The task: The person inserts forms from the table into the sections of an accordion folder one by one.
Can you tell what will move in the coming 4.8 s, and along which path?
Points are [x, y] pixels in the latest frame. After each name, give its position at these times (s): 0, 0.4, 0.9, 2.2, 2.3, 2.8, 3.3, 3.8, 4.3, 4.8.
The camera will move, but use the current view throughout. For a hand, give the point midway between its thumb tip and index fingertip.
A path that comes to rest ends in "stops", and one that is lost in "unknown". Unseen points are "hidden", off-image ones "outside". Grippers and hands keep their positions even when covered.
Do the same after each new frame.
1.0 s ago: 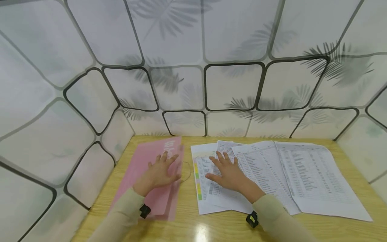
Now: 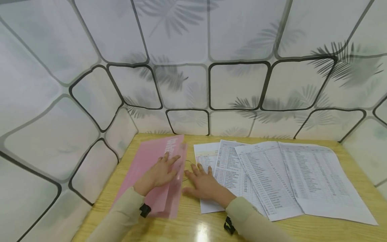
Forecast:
left hand: [178, 162] [176, 162] [167, 155] [151, 145] [152, 145] stops
right hand: [183, 180] [180, 182] [181, 183] [181, 182] [181, 182] [199, 166] [235, 156] [270, 154] [300, 158] [330, 165]

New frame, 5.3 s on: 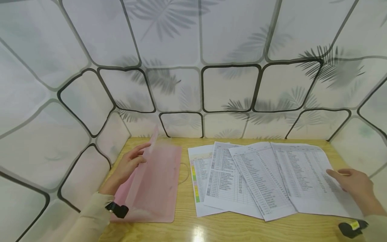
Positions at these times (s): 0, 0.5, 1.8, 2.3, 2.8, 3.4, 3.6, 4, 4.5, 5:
white printed form with creased edge: [312, 177] [312, 177] [313, 176] hidden hidden [257, 167] [250, 166] [235, 163] [211, 162] [194, 163]
right hand: [336, 171] [341, 180] [344, 184] unknown

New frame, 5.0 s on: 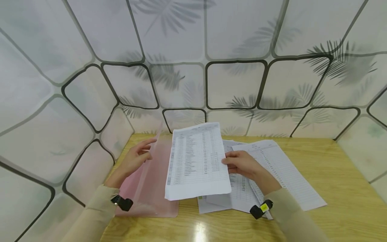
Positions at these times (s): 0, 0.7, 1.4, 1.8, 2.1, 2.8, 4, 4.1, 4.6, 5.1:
pink accordion folder: [152, 177] [147, 177] [143, 178] [143, 178] [142, 178] stops
white printed form with creased edge: [197, 160] [181, 162] [172, 163] [170, 162] [167, 163] [162, 166] [156, 168] stops
right hand: [220, 159] [204, 158] [194, 159] [191, 159] [187, 161] [177, 167] [169, 169] stops

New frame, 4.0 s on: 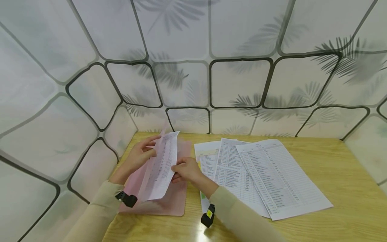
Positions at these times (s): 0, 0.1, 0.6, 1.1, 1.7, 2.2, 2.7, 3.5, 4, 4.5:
right hand: [172, 168] [171, 168] [170, 168] [169, 169] [173, 165] [199, 156] [234, 152] [280, 157] [297, 163] [300, 171]

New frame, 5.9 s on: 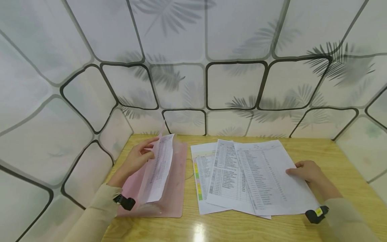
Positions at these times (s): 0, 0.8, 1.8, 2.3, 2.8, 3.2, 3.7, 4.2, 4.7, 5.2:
white printed form with green marks: [272, 175] [256, 166] [227, 164] [210, 166] [198, 166] [194, 165] [187, 165] [181, 170] [178, 171] [177, 172]
right hand: [290, 171] [278, 163] [246, 161] [230, 161] [220, 159] [216, 155] [209, 156] [203, 167] [197, 166] [191, 168]

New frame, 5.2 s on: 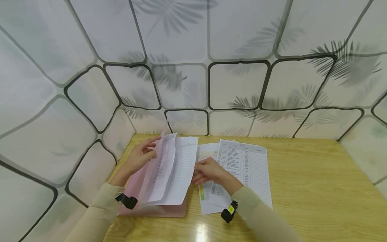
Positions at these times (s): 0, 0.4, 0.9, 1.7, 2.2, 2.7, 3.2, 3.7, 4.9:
right hand: [193, 168] [188, 170] [183, 170] [180, 170] [179, 169] [178, 169] [177, 169] [177, 169] [214, 154]

